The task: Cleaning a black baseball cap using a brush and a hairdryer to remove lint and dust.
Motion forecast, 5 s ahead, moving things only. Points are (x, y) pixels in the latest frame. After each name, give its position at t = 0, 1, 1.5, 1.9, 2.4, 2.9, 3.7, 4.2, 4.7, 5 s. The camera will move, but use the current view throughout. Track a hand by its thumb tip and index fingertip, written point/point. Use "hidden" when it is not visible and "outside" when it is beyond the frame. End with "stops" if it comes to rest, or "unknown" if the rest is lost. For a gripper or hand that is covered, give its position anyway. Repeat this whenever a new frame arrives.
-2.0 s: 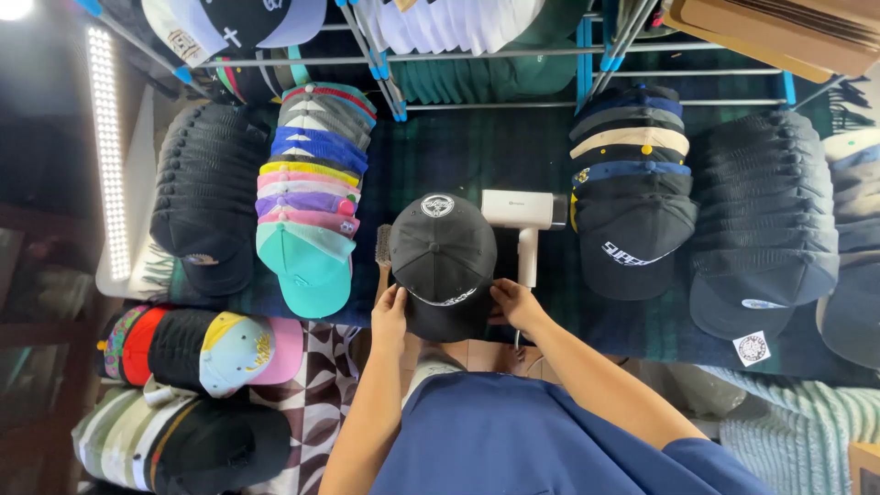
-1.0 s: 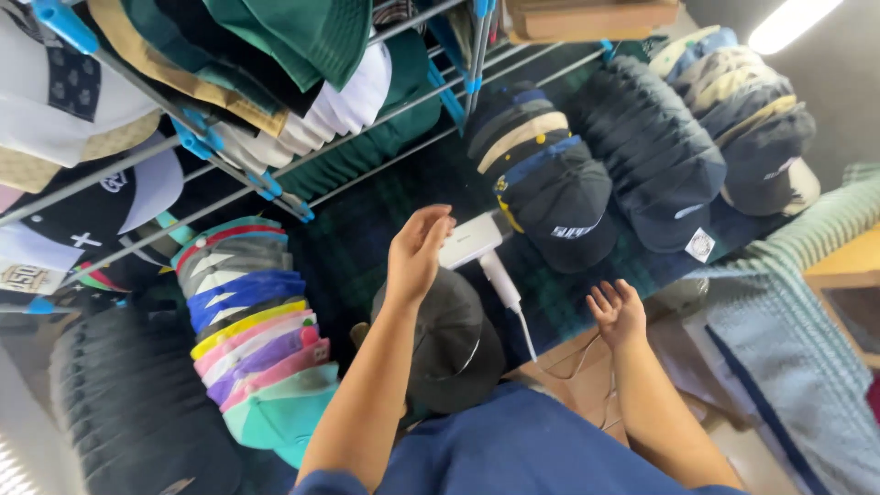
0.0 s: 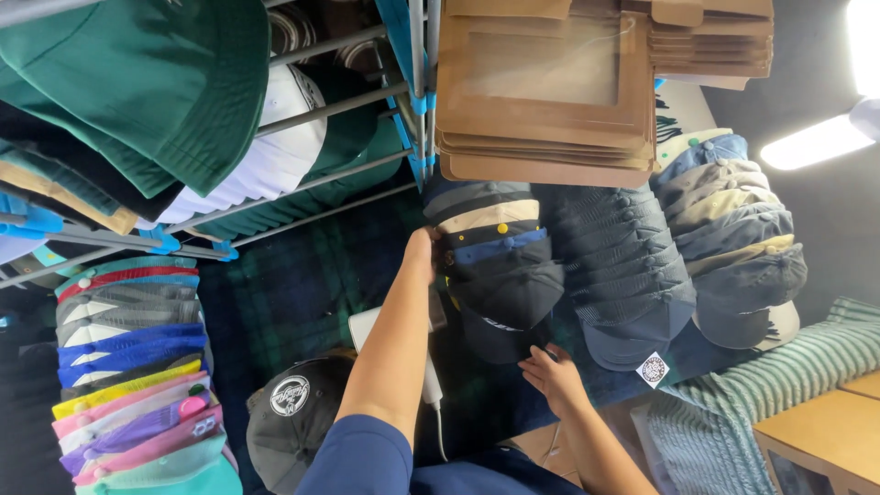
stack of black, navy and beige caps: (495, 261) (514, 274) (538, 320) (403, 333) (309, 274) (323, 268) (325, 282) (293, 289) (310, 282) (312, 282)
left hand: (438, 235)/(443, 235) (465, 304)/(483, 271) (451, 331)/(468, 313) (299, 396)/(313, 364) (248, 369)/(264, 343) (221, 344)/(241, 327) (195, 301)/(225, 295) (190, 316)/(144, 303) (287, 280)/(274, 259) (267, 284)/(256, 266)
right hand: (535, 345)/(547, 346) (542, 362)/(560, 353) (565, 371)/(579, 342) (506, 328)/(514, 271) (381, 217)/(382, 198) (366, 215)/(377, 200) (381, 233)/(383, 215) (300, 289)/(330, 237) (316, 286)/(322, 236) (331, 288)/(331, 236)

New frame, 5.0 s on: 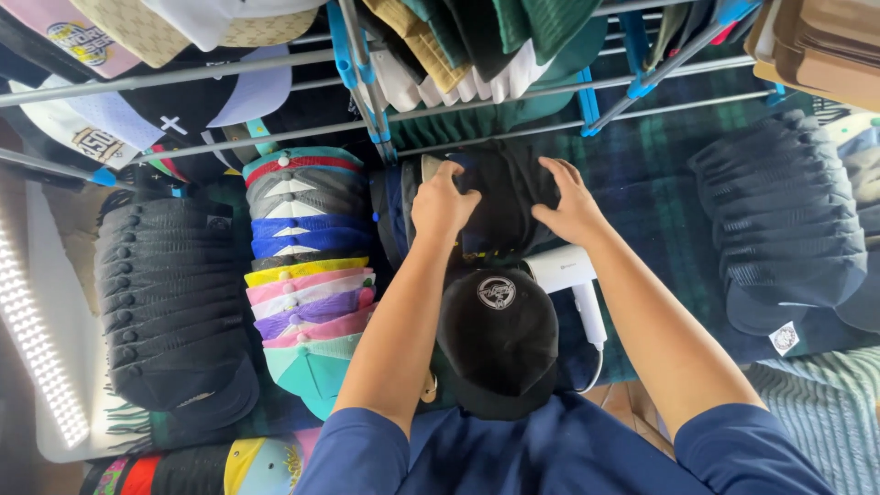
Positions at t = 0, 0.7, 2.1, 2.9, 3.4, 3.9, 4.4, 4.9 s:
left hand: (471, 197)/(460, 178) (523, 197)/(506, 181) (508, 248)/(506, 217) (504, 190)/(497, 188) (500, 161)/(489, 169) (486, 174)/(481, 175) (470, 335)/(455, 299) (441, 351)/(439, 321)
right hand: (535, 209)/(542, 158) (539, 211)/(545, 163) (509, 219)/(531, 162) (511, 199)/(543, 162) (517, 203)/(553, 171) (510, 208)/(549, 171) (530, 312)/(522, 279) (552, 313)/(533, 290)

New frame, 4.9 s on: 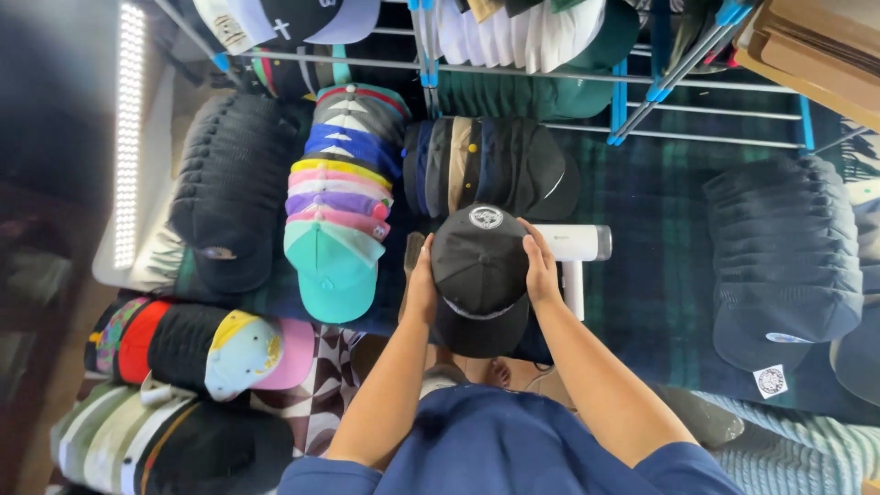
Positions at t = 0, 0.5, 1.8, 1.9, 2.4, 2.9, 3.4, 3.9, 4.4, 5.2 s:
black Moonrock baseball cap: (480, 278) (480, 275) (474, 272) (474, 273) (479, 281) (477, 274) (480, 271) (485, 240) (491, 209) (502, 168)
left hand: (423, 243)/(431, 229) (419, 291)/(421, 278) (425, 229)/(439, 213) (423, 228)/(439, 214) (423, 229)/(428, 223) (441, 215)/(457, 203) (429, 266)/(432, 254) (407, 230)/(423, 212) (421, 221)/(431, 195) (458, 226)/(451, 221)
right hand: (527, 236)/(518, 221) (573, 281)/(566, 267) (517, 224)/(512, 213) (526, 229)/(517, 221) (541, 237)/(534, 230) (521, 234)/(517, 215) (528, 283)/(528, 271) (554, 268)/(567, 234) (573, 242)/(577, 212) (593, 219)/(601, 190)

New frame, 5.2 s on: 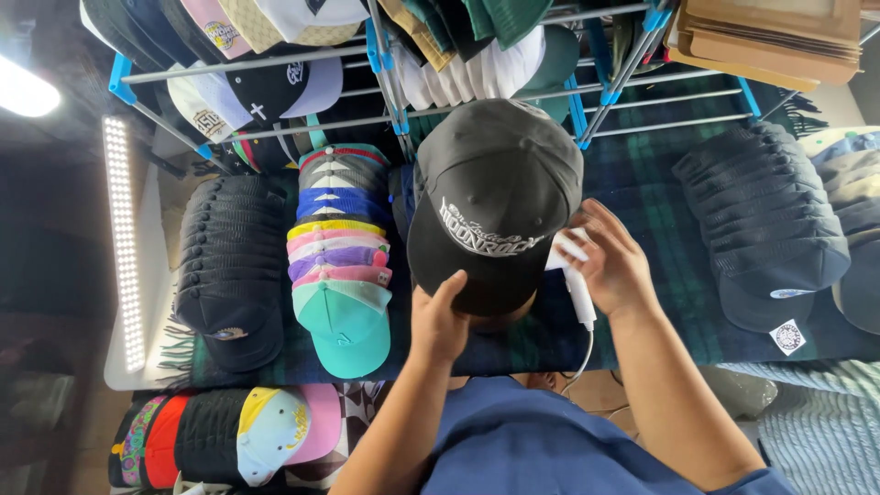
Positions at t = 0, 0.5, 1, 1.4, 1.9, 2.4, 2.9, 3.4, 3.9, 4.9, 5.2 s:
black Moonrock baseball cap: (495, 203) (514, 249) (530, 253) (503, 233) (510, 252) (506, 257) (514, 268) (513, 278) (499, 324) (489, 323) (488, 327)
left hand: (466, 265)/(459, 262) (437, 260)/(427, 270) (485, 247)/(479, 234) (479, 241)/(475, 226) (481, 252)/(478, 233) (473, 252)/(471, 237) (465, 247)/(454, 236) (403, 271)/(433, 247) (413, 290)/(445, 287) (421, 291)/(433, 292) (425, 292)/(441, 305)
right hand: (587, 230)/(587, 202) (597, 232)/(581, 183) (590, 270)/(567, 214) (604, 222)/(556, 212) (530, 251)/(517, 219) (537, 262)/(553, 239) (589, 338)/(547, 257) (578, 275)/(556, 241) (557, 282)/(532, 267) (523, 276)/(514, 263) (529, 277)/(521, 269)

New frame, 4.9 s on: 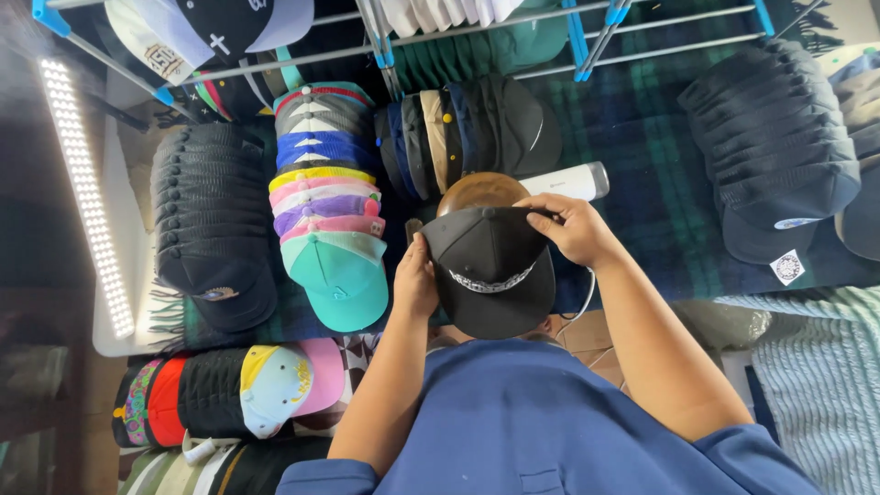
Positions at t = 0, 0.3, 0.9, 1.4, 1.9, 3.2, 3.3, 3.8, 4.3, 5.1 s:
black Moonrock baseball cap: (491, 268) (488, 273) (495, 275) (494, 274) (496, 275) (492, 293) (483, 295) (482, 253) (494, 269) (521, 263)
left hand: (417, 240)/(430, 240) (422, 240)/(438, 254) (424, 240)/(438, 257) (425, 234)/(438, 252) (425, 214)/(443, 204) (421, 258)/(430, 265) (409, 255)/(418, 255) (372, 187)/(376, 189) (407, 200)/(419, 199) (435, 214)/(466, 219)
right hand: (527, 216)/(516, 204) (531, 219)/(522, 211) (548, 217)/(539, 222) (542, 213)/(532, 228) (543, 212)/(536, 227) (560, 241)/(534, 252) (546, 271)/(529, 264) (572, 243)/(571, 237) (571, 260)/(554, 253) (592, 221)/(574, 225)

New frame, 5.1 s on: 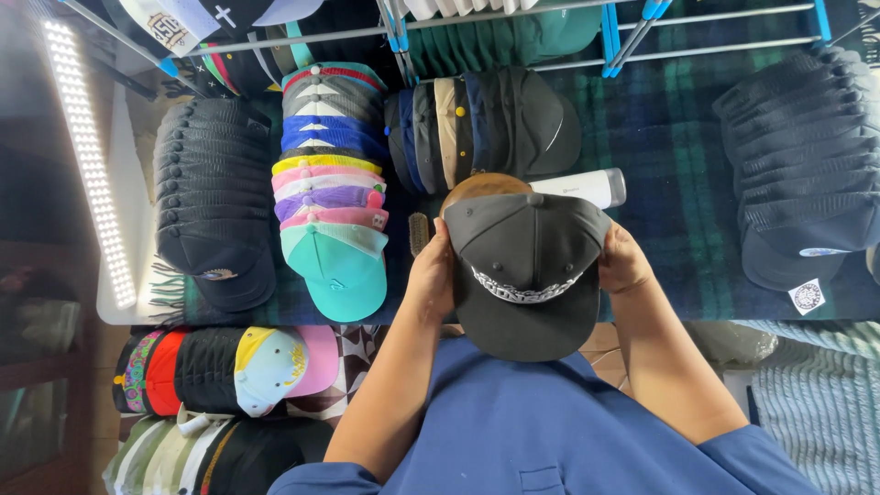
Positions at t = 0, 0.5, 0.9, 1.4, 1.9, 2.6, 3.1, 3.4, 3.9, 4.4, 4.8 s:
black Moonrock baseball cap: (525, 272) (503, 258) (497, 280) (498, 277) (494, 281) (502, 289) (500, 279) stops
left hand: (440, 214)/(472, 221) (421, 224)/(446, 227) (424, 243)/(437, 254) (430, 239)/(441, 258) (428, 242)/(437, 256) (505, 228)/(443, 200) (480, 214)/(448, 192) (452, 215)/(447, 192) (438, 200)/(460, 184) stops
right hand: (606, 234)/(586, 236) (571, 205)/(560, 206) (560, 226)/(551, 222) (557, 219)/(557, 214) (505, 254)/(526, 213) (506, 239)/(517, 194) (526, 219)/(519, 193) (545, 196)/(520, 180) (554, 189)/(522, 179) (559, 187)/(524, 183) (546, 188)/(524, 186)

